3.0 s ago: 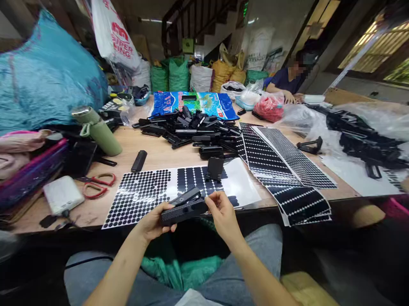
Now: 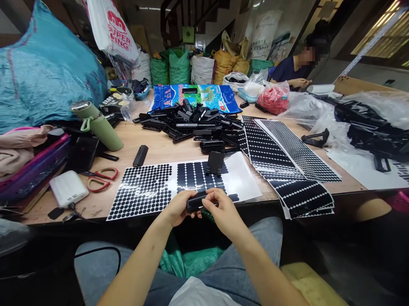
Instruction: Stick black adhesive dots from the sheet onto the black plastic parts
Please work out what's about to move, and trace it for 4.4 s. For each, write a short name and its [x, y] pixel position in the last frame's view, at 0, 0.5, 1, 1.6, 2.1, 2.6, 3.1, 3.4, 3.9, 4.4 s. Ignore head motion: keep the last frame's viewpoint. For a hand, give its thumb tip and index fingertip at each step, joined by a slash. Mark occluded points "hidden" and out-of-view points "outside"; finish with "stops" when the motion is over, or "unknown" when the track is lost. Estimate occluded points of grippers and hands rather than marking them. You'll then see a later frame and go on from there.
black plastic part: [141, 156] [141, 156] [141, 156] [140, 154] [148, 154] [185, 188] [194, 191] [201, 193] [201, 196] [204, 200]
left hand: [199, 193]/[201, 200] [200, 194]/[202, 203] [201, 193]/[202, 202] [144, 154]/[136, 155] [152, 162]/[144, 151] [186, 196]/[187, 181] [196, 198]/[196, 184] [200, 200]/[201, 188] [200, 201]/[200, 190] [202, 206]/[204, 192]
right hand: [205, 199]/[205, 205] [204, 200]/[204, 205] [205, 201]/[204, 206] [197, 199]/[200, 195] [171, 191]/[171, 192] [192, 184]/[191, 188] [205, 187]/[206, 185] [234, 195]/[237, 196] [234, 196]/[233, 199] [223, 196]/[222, 200]

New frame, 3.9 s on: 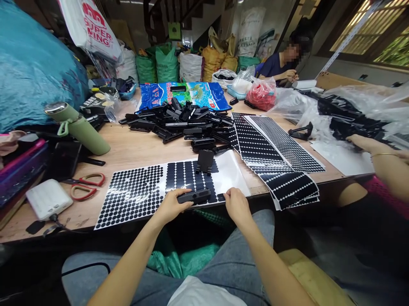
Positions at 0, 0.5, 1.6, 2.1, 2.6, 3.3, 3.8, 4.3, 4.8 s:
black plastic part: [194, 196] [196, 200] [191, 212] hidden hidden hidden hidden hidden hidden
black plastic part: hidden hidden hidden hidden hidden [161, 196] [165, 196] [176, 175] [173, 145]
black plastic part: hidden hidden hidden hidden hidden [156, 215] [158, 219] [127, 182] [178, 200]
left hand: [193, 202]/[192, 190] [194, 207]/[196, 192] [187, 215]/[191, 195] [168, 141]/[171, 135] unknown
right hand: [227, 194]/[226, 196] [214, 195]/[215, 199] [205, 205]/[208, 202] unknown

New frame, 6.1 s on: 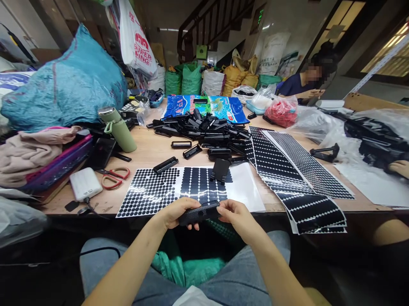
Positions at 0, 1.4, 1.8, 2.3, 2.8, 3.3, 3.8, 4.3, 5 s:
black plastic part: [199, 213] [203, 217] [203, 218] [264, 180] [271, 188] hidden hidden hidden hidden
black plastic part: [166, 165] [166, 165] [166, 165] [161, 172] [157, 180] [152, 189] [157, 189] [169, 195] [178, 194]
right hand: [217, 207]/[221, 211] [221, 208]/[222, 214] [223, 207]/[225, 203] [274, 189]/[275, 186] [289, 195]/[289, 188] [173, 198]/[174, 198] [176, 198]/[175, 198] [180, 187]/[179, 190] [189, 189]/[189, 193]

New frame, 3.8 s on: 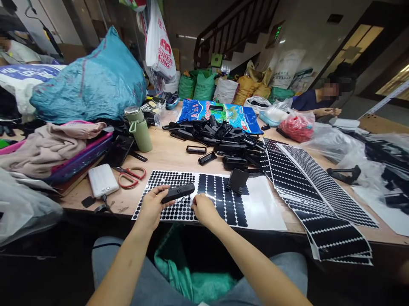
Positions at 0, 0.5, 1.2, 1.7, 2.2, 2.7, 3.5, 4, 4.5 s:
black plastic part: [178, 193] [194, 201] [206, 202] [212, 205] [230, 210] stops
left hand: [169, 189]/[169, 187] [190, 195]/[189, 192] [202, 197]/[199, 194] [209, 200]/[205, 195] [225, 206]/[220, 200] [225, 208]/[219, 201] stops
right hand: [194, 204]/[193, 204] [205, 194]/[205, 198] [215, 198]/[215, 203] [219, 201]/[219, 205] [250, 190]/[251, 191] [247, 202]/[246, 206] [240, 205]/[240, 209] [241, 205]/[240, 209] [242, 205]/[244, 205]

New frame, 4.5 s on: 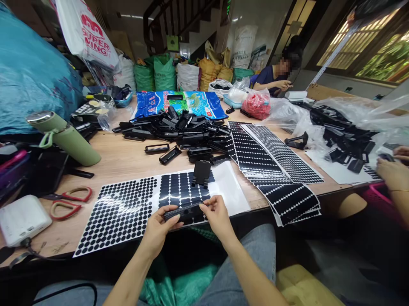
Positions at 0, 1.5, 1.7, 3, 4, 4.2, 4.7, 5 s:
black plastic part: [170, 155] [155, 173] [171, 196] [189, 209] [191, 220] [191, 221] [191, 224] [193, 232]
left hand: [180, 216]/[178, 208] [154, 175]/[157, 177] [163, 190]/[168, 191] [179, 206]/[180, 205] [187, 214]/[187, 217] [188, 215]/[187, 218] [188, 215]/[185, 220] [179, 223]/[180, 226]
right hand: [202, 204]/[206, 203] [179, 199]/[179, 203] [189, 192]/[188, 197] [215, 180]/[215, 181] [197, 218]/[198, 222] [197, 219]/[198, 223] [196, 220]/[197, 226] [194, 231]/[204, 217]

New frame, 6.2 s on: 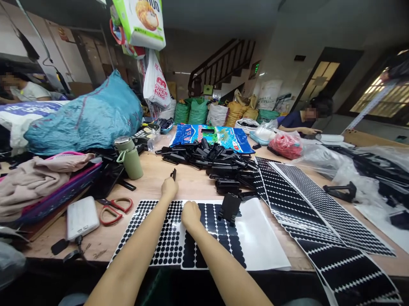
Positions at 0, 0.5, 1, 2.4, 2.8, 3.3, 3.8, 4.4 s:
black plastic part: [173, 176] [195, 226] [207, 236] [224, 258] [226, 261] [228, 263] [230, 285] hidden
black phone stand: [229, 208] [229, 208] [229, 208] [229, 208] [229, 208] [229, 208] [229, 208] [263, 220]
left hand: [179, 180]/[179, 181] [190, 217]/[194, 218] [199, 227]/[203, 229] [219, 243]/[221, 247] [221, 247]/[222, 252] [222, 249]/[222, 254] [223, 267]/[222, 276] [216, 261]/[223, 248]
right hand: [189, 210]/[186, 208] [209, 217]/[208, 223] [220, 227]/[219, 229] [231, 255]/[231, 261] [233, 258]/[233, 265] [234, 259]/[234, 266] [236, 244]/[247, 235] [267, 218]/[265, 211]

